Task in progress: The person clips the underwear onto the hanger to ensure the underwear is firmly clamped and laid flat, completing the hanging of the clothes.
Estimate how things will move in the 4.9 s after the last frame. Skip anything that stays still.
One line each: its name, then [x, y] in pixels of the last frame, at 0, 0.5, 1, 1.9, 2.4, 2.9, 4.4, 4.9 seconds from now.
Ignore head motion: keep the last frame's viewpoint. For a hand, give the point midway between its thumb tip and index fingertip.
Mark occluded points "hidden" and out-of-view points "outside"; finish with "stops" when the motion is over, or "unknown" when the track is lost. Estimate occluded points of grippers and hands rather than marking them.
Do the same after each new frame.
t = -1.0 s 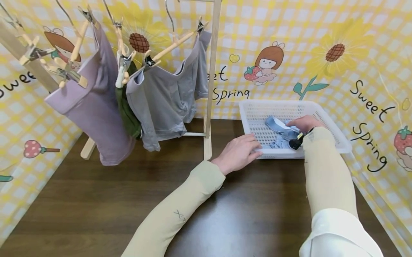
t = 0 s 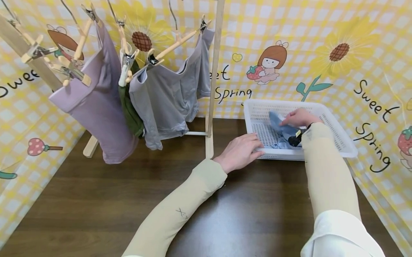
light blue boxer briefs: [283, 131] [279, 111] [270, 104] [237, 114] [216, 136] [196, 200] [200, 184] [203, 171]
left hand: [255, 151] [257, 141] [227, 108] [172, 91] unknown
right hand: [275, 125] [277, 85] [268, 76] [257, 98] [271, 104] [226, 158] [222, 237] [223, 184]

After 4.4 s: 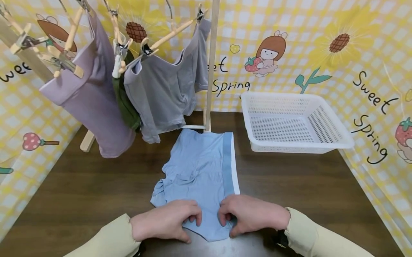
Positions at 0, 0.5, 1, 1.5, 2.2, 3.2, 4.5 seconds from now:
light blue boxer briefs: [198, 178] [201, 165] [207, 162] [200, 192] [203, 191] [201, 187] [201, 188]
left hand: [188, 232] [204, 183] [183, 164] [174, 206] unknown
right hand: [221, 229] [221, 178] [228, 163] [219, 197] [215, 167] [216, 167] [211, 102]

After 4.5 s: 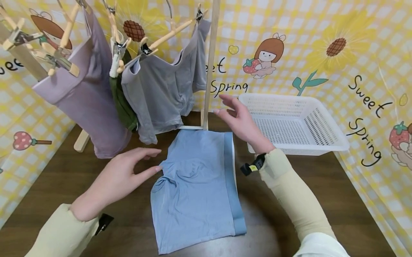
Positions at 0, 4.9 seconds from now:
wooden clip hanger: [13, 29] [87, 107]
left hand: [154, 159] [93, 114]
right hand: [209, 103] [208, 68]

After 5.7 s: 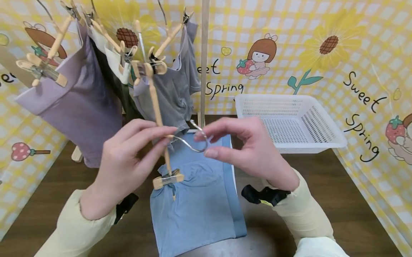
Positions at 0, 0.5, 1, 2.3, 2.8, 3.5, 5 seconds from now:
light blue boxer briefs: [198, 196] [198, 196] [198, 196] [178, 196] [179, 198] stops
wooden clip hanger: [159, 125] [191, 125] [219, 150] [229, 183] [231, 184] [231, 184] [226, 183]
left hand: [166, 135] [185, 130] [184, 159] [166, 195] [201, 158] [201, 143] [197, 148]
right hand: [196, 142] [227, 139] [253, 151] [246, 178] [248, 183] [225, 158] [221, 153]

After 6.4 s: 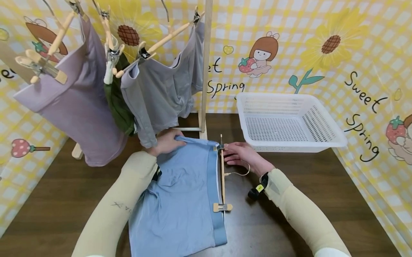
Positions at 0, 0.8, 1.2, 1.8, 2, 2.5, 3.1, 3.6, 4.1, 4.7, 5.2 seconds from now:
light blue boxer briefs: [180, 194] [177, 186] [177, 186] [176, 183] [176, 182] [176, 178] [176, 176] [177, 175] [180, 178] [180, 174] [178, 177]
wooden clip hanger: [223, 175] [220, 170] [220, 170] [224, 168] [224, 167] [223, 168] [222, 166] [220, 166] [220, 168] [220, 171] [216, 164]
left hand: [180, 141] [188, 156] [200, 206] [202, 224] [201, 216] [202, 202] [200, 212] [207, 209] [213, 185] [217, 172] [213, 159]
right hand: [218, 146] [229, 155] [225, 192] [227, 195] [225, 190] [224, 197] [225, 194] [222, 194] [218, 195] [231, 192] [226, 190]

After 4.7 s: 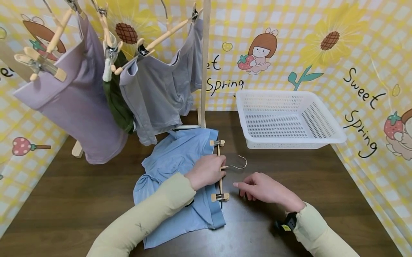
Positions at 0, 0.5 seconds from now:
left hand: [217, 170] [213, 157]

